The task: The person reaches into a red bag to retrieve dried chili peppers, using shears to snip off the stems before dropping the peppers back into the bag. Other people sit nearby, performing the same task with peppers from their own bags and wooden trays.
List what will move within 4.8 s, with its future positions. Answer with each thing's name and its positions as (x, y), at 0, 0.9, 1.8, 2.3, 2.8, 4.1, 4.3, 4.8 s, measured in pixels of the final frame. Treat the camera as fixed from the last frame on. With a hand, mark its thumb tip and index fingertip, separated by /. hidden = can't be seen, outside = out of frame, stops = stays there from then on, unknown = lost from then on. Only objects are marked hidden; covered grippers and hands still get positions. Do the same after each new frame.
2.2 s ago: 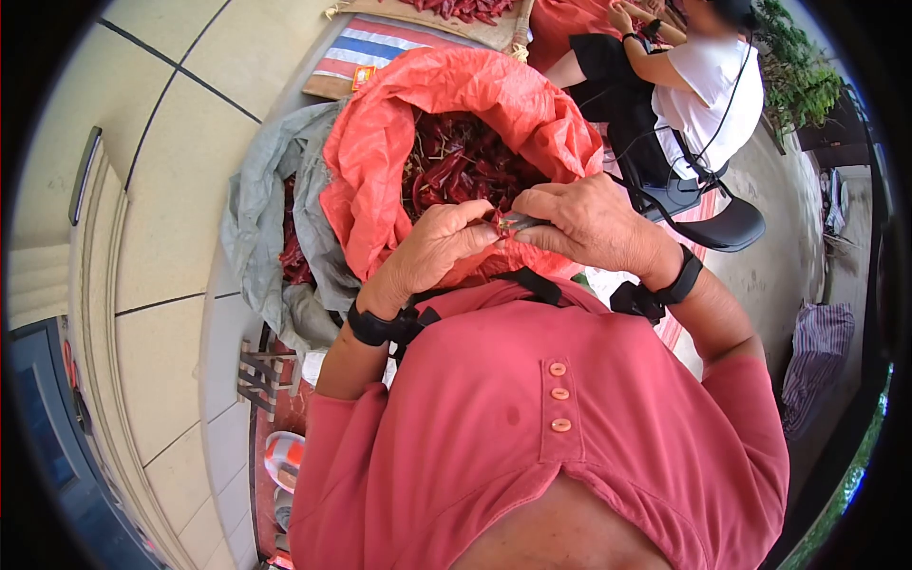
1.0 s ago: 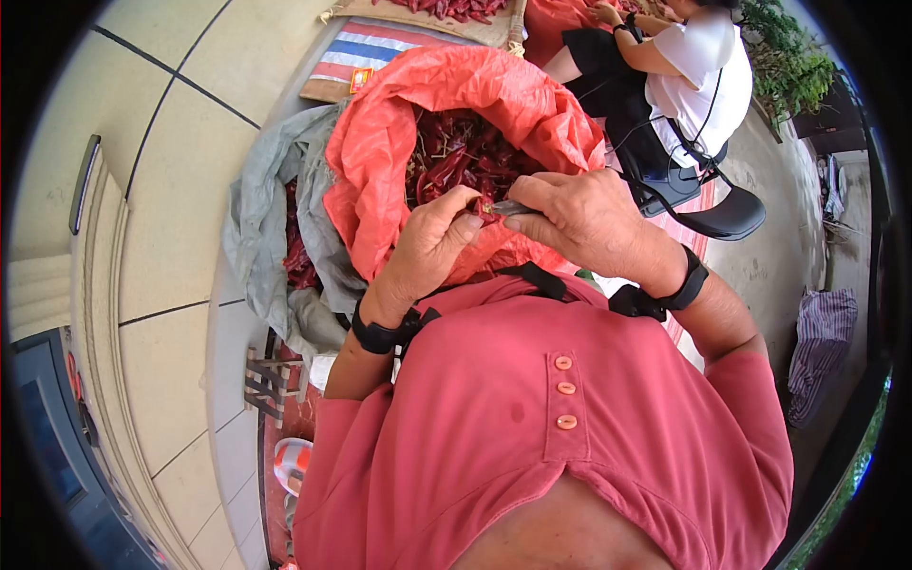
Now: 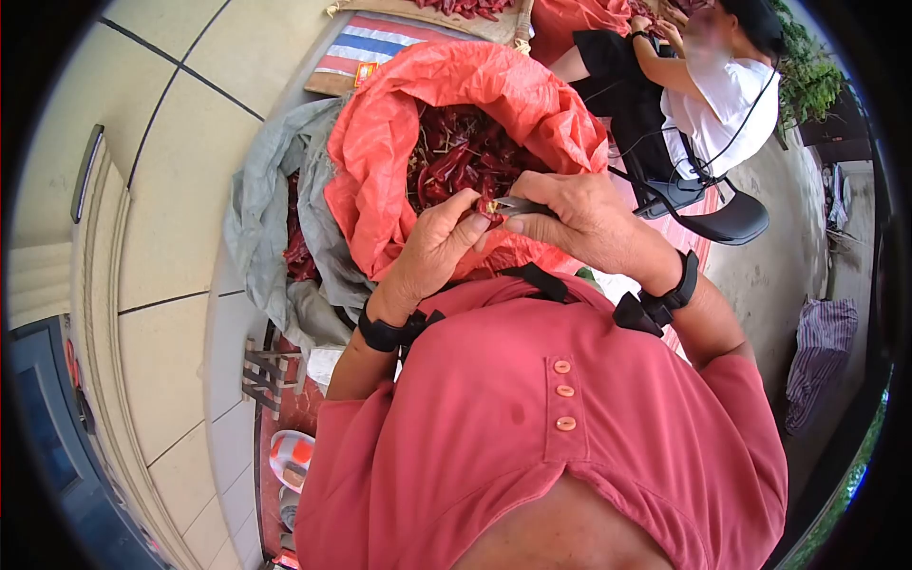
small shears with blue handles: (522, 207) (539, 168) (504, 212) (535, 226) (560, 238) (519, 185) (536, 180) (539, 199)
dried red chili pepper: (486, 212) (492, 213) (477, 209) (274, 204) hidden hidden hidden hidden
dried red chili pepper: hidden hidden hidden hidden (446, 160) (497, 183) (497, 193) (490, 212)
left hand: (484, 219)/(493, 212) (495, 216)/(502, 219) (482, 212)/(484, 226) (281, 206)/(274, 196) (440, 170)/(435, 155) (510, 184)/(508, 163) (514, 197)/(509, 194) (505, 217)/(504, 210)
right hand: (515, 225)/(527, 204) (538, 185)/(531, 196) (500, 228)/(509, 212) (552, 190)/(552, 206) (544, 204)/(540, 215) (510, 177)/(507, 167) (507, 182)/(511, 181) (526, 175)/(521, 178)

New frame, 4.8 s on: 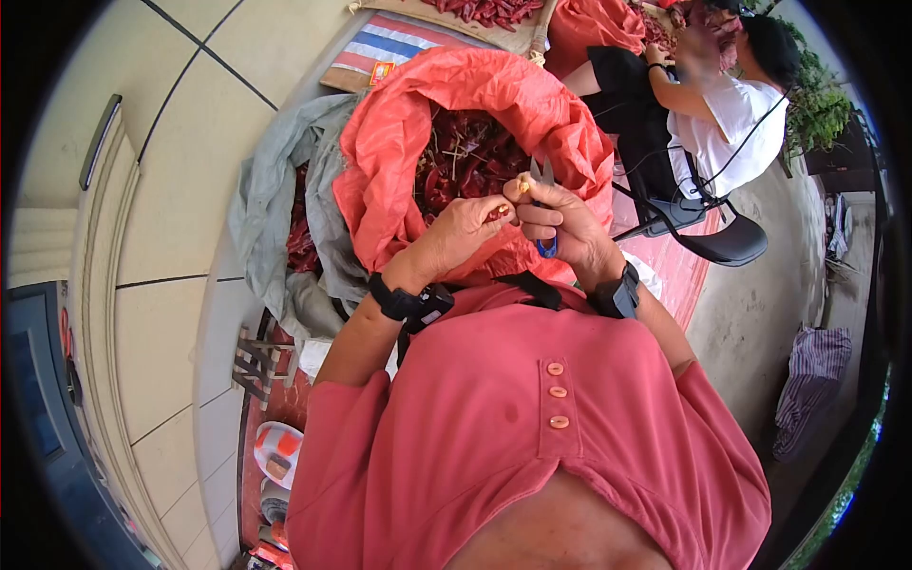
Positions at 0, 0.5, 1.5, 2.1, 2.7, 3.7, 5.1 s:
small shears with blue handles: (544, 204) (619, 260) (606, 190) (533, 182) (610, 220) (705, 165) (611, 279)
dried red chili pepper: (496, 214) (276, 208) hidden hidden hidden hidden hidden
dried red chili pepper: hidden hidden (509, 161) (509, 179) (509, 201) (366, 138) hidden
left hand: (510, 219)/(510, 213) (287, 204)/(270, 193) (510, 170)/(517, 158) (533, 179)/(533, 171) (512, 209)/(509, 199) (353, 111)/(381, 122) (340, 186)/(339, 175)
right hand: (534, 179)/(529, 182) (603, 265)/(604, 261) (579, 197)/(574, 182) (531, 168)/(536, 162) (619, 168)/(612, 173) (693, 150)/(689, 134) (607, 275)/(604, 271)

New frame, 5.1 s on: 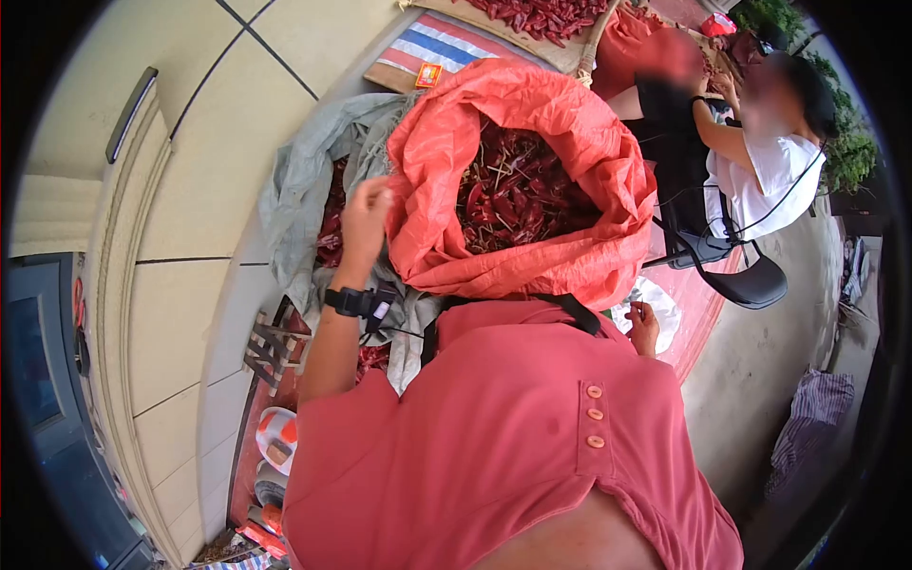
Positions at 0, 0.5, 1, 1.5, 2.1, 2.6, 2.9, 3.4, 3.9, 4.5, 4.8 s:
small shears with blue handles: (637, 312) (680, 277) (589, 224) (583, 243) (602, 226) (646, 225) (661, 284) (708, 259) hidden hidden hidden
dried red chili pepper: hidden hidden (541, 221) (547, 232) (554, 247) (502, 238) (330, 220) hidden hidden hidden hidden
left hand: (386, 193)/(386, 182) (498, 221)/(495, 206) (557, 233)/(540, 214) (571, 245)/(550, 229) (578, 267)/(572, 213) (526, 245)/(516, 217) (348, 217)/(324, 203) (484, 206)/(484, 193) (513, 198)/(500, 185) (515, 193)/(505, 175) (508, 191)/(503, 178)
right hand: (634, 307)/(631, 303) (666, 274)/(660, 268) (561, 237)/(559, 215) (571, 249)/(574, 235) (581, 225)/(579, 227) (629, 213)/(624, 218) (650, 278)/(651, 280) (736, 235)/(712, 232) unknown

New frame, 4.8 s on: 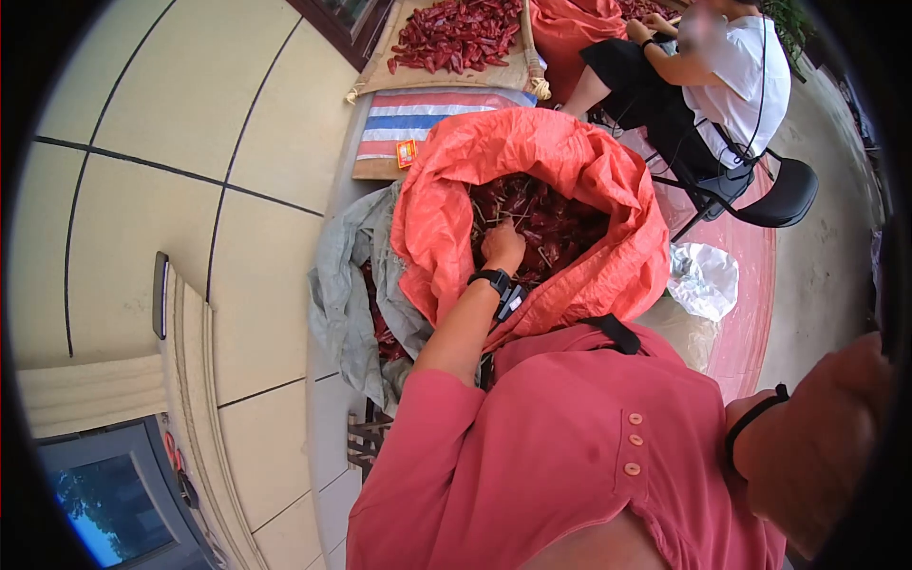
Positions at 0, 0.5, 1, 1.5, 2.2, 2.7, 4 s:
small shears with blue handles: hidden (627, 217) (584, 213) (583, 236) (602, 254) (687, 279) (588, 217)
handful of dried red chili peppers: hidden (525, 210) (555, 260) (567, 272) (565, 274) (507, 256) (519, 257)
left hand: (516, 236)/(507, 225) (532, 223)/(538, 216) (570, 250)/(568, 226) (576, 249)/(572, 269) (582, 273)/(573, 276) (515, 264)/(513, 256) (531, 249)/(530, 232)

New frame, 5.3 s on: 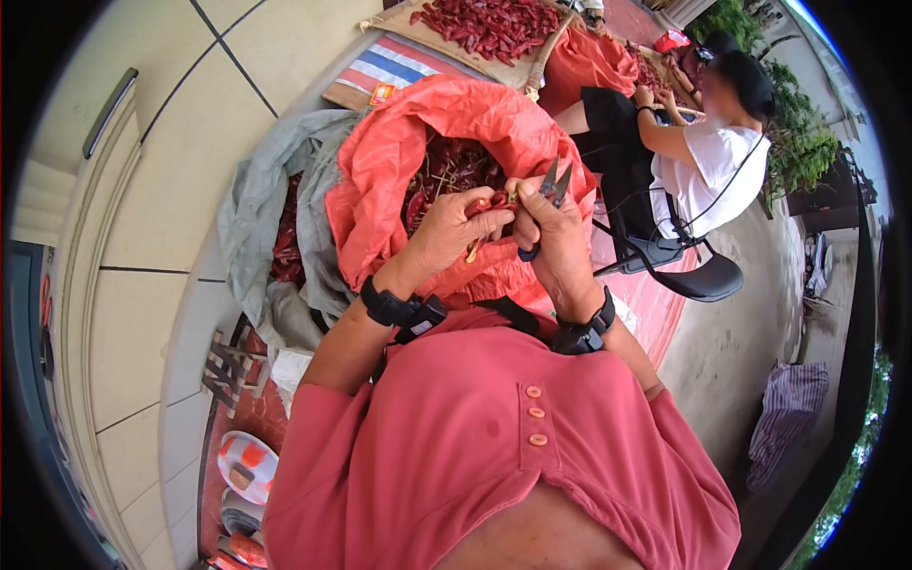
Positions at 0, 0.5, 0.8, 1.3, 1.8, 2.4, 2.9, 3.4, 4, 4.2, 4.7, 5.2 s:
small shears with blue handles: (546, 202) (619, 267) (619, 260) (559, 210) (563, 211) (553, 221) (550, 221) (554, 210) (562, 215) (565, 216) (525, 224) (526, 228)
handful of dried red chili peppers: (484, 211) (490, 202) (501, 194) (508, 186) (514, 191) (503, 210) (504, 209) (509, 207) (464, 216) (471, 218) (474, 217) (481, 221)
left hand: (509, 217)/(503, 217) (511, 220)/(517, 188) (515, 207)/(526, 177) (526, 193)/(520, 172) (524, 198)/(527, 174) (509, 211)/(525, 193) (518, 216)/(525, 212) (515, 207)/(525, 192) (471, 212)/(472, 204) (481, 215)/(489, 209) (486, 212)/(495, 210) (495, 218)/(500, 221)
right hand: (527, 184)/(512, 188) (600, 267)/(602, 263) (621, 263)/(605, 271) (544, 228)/(555, 207) (548, 227)/(558, 212) (536, 231)/(543, 222) (544, 228)/(536, 232) (538, 221)/(541, 215) (604, 188)/(599, 194) (544, 230)/(556, 215) (515, 241)/(531, 220) (515, 244)/(522, 227)

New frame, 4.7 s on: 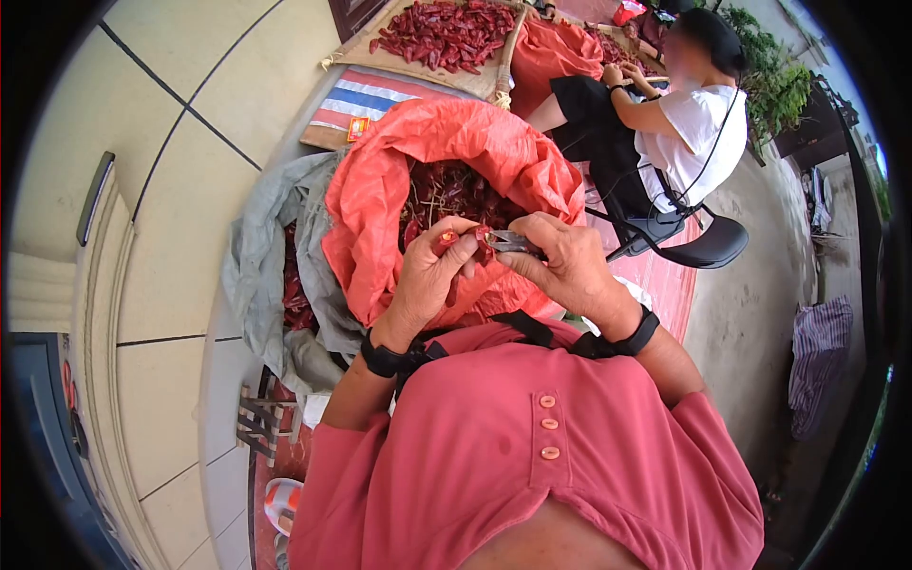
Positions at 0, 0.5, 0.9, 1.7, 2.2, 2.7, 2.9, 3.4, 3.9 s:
small shears with blue handles: (513, 242) (515, 245) (509, 238) (522, 217) (510, 233) (533, 233) (553, 239) hidden hidden
handful of dried red chili peppers: (463, 245) (470, 247) (470, 243) (462, 234) (471, 235) (495, 232) (515, 229) (382, 237) hidden
left hand: (474, 238)/(482, 233) (483, 242)/(489, 243) (481, 234)/(488, 234) (481, 234)/(478, 225) (491, 237)/(484, 226) (518, 235)/(516, 228) (536, 232)/(540, 230) (401, 244)/(393, 224) (281, 261)/(269, 247)
right hand: (506, 261)/(518, 237) (506, 264)/(512, 245) (508, 245)/(502, 254) (517, 220)/(514, 226) (500, 248)/(505, 245) (523, 242)/(529, 231) (545, 242)/(548, 234) (618, 281)/(613, 285) (580, 320)/(582, 321)

